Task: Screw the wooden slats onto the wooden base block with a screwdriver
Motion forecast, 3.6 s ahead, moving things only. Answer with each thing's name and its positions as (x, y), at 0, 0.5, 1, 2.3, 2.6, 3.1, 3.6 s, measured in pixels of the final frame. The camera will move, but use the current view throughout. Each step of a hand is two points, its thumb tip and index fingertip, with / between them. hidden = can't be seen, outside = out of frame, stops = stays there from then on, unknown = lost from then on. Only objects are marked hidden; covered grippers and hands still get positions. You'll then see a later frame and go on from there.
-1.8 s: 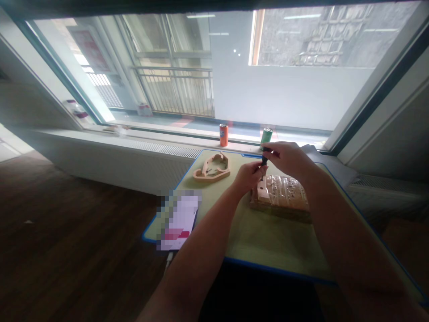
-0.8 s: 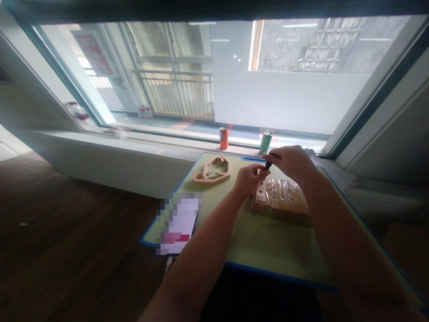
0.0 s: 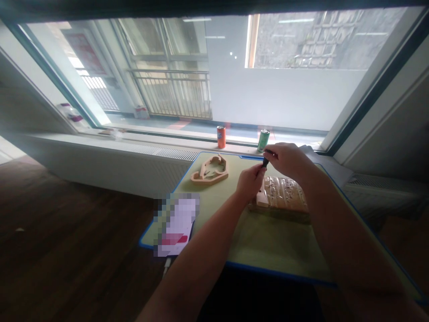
black-handled screwdriver: (265, 164) (262, 165) (263, 164) (265, 169) (269, 161) (299, 177) (323, 189)
curved wooden slat: (262, 196) (266, 194) (263, 192) (262, 189) stops
right hand: (265, 154)/(266, 158) (259, 158)/(262, 157) (264, 154)/(262, 154) (257, 158)/(273, 161) (269, 148)/(282, 156) unknown

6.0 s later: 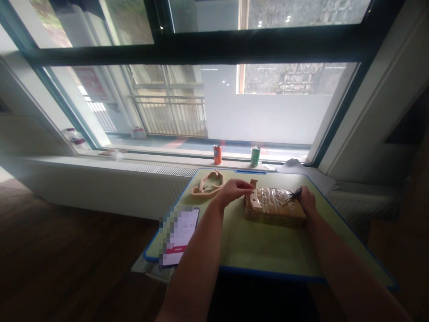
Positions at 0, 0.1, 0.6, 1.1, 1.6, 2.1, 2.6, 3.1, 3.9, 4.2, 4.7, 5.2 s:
black-handled screwdriver: hidden hidden (295, 194) (295, 194) (295, 195) (300, 188) (251, 172) (255, 174) stops
left hand: (252, 193)/(252, 189) (254, 193)/(254, 189) (257, 198)/(258, 192) (257, 197)/(257, 194) (256, 199)/(255, 197) (255, 191)/(255, 189) (254, 182)/(255, 178) (258, 184)/(257, 179) stops

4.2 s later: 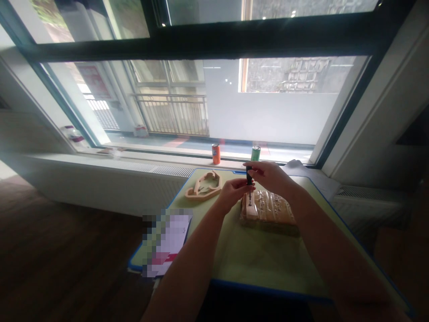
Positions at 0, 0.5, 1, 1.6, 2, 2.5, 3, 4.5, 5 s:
black-handled screwdriver: (249, 179) (250, 179) (250, 179) (250, 180) (250, 179) (252, 179) (251, 180) (261, 187) (257, 186)
left hand: (255, 187)/(255, 184) (255, 188)/(255, 185) (255, 188)/(256, 184) (255, 189)/(256, 185) (255, 189)/(256, 184) (255, 188)/(255, 183) (253, 185)/(256, 186) (263, 197)/(260, 190) (261, 196)/(260, 193)
right hand: (251, 172)/(244, 166) (253, 172)/(245, 165) (252, 171)/(244, 165) (252, 172)/(244, 165) (252, 173)/(244, 166) (253, 173)/(249, 168) (254, 172)/(249, 169) (259, 176)/(270, 180) (254, 175)/(265, 181)

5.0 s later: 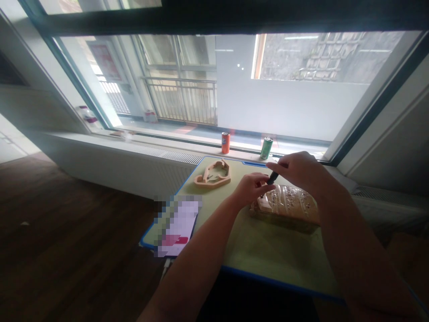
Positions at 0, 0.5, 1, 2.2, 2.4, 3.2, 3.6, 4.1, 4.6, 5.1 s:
black-handled screwdriver: (272, 178) (271, 174) (272, 179) (273, 179) (274, 178) (272, 175) (270, 181) (271, 183) (270, 180) (278, 171)
left hand: (276, 188)/(274, 185) (272, 183)/(274, 187) (276, 187)/(276, 183) (275, 188)/(274, 182) (273, 185)/(273, 182) (271, 186)/(276, 186) (271, 189)/(273, 185) (272, 190)/(272, 183) (269, 186)/(274, 183) (234, 172)/(234, 164)
right hand: (270, 165)/(281, 173) (273, 168)/(271, 166) (271, 173)/(279, 176) (275, 169)/(285, 177) (274, 170)/(281, 172) (273, 176)/(269, 166) (267, 171)/(282, 177) (268, 172)/(285, 179) (270, 170)/(271, 171) (280, 156)/(288, 166)

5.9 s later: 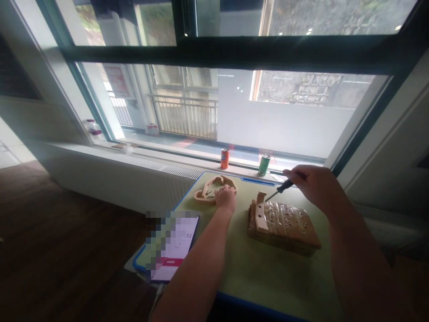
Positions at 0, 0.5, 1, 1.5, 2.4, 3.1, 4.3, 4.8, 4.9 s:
black-handled screwdriver: (284, 187) (301, 184) (311, 210) (312, 223) (305, 252) hidden (324, 222) stops
curved wooden slat: (231, 183) (255, 162) (272, 173) (275, 182) (290, 217) (278, 217) stops
left hand: (232, 192)/(234, 192) (245, 187)/(249, 181) (257, 196)/(262, 191) (259, 195)/(265, 181) (256, 197)/(256, 202) (256, 197)/(256, 204) (240, 190)/(230, 184) (247, 196)/(237, 199) (247, 197)/(238, 200)
right hand: (288, 173)/(293, 182) (303, 157)/(297, 169) (274, 193)/(267, 180) (291, 201)/(287, 192) (288, 213)/(287, 215) (274, 226)/(275, 220) (318, 206)/(326, 212) stops

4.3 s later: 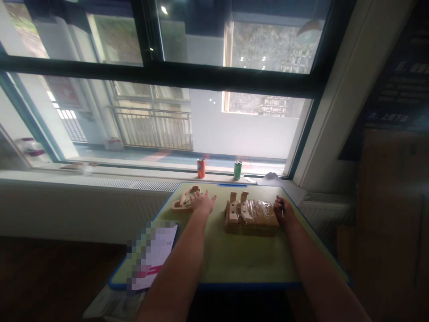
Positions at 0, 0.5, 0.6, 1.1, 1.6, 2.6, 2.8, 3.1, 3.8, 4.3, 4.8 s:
black-handled screwdriver: (282, 208) (281, 208) (280, 208) (278, 206) (278, 206) (267, 203) (266, 203) (266, 202) (252, 214) stops
curved wooden slat: (233, 208) (233, 208) (233, 208) (233, 208) (233, 208) (228, 219) stops
dark wooden base block: (227, 212) (227, 212) (227, 212) (227, 212) (227, 212) (235, 215) (235, 215) (235, 215) (234, 213) (234, 213) (236, 217)
left hand: (215, 195)/(206, 190) (222, 198)/(214, 204) (223, 200)/(215, 204) (222, 203)/(220, 206) (218, 194)/(218, 194) (242, 201)/(242, 201) stops
right hand: (276, 196)/(282, 200) (276, 194)/(283, 201) (275, 194)/(281, 201) (275, 195)/(279, 201) (276, 194)/(281, 201) (263, 200)/(263, 199) (263, 199)/(263, 199) (264, 198)/(264, 199) (249, 215)/(240, 208) (246, 221)/(240, 208) (250, 217)/(241, 210)

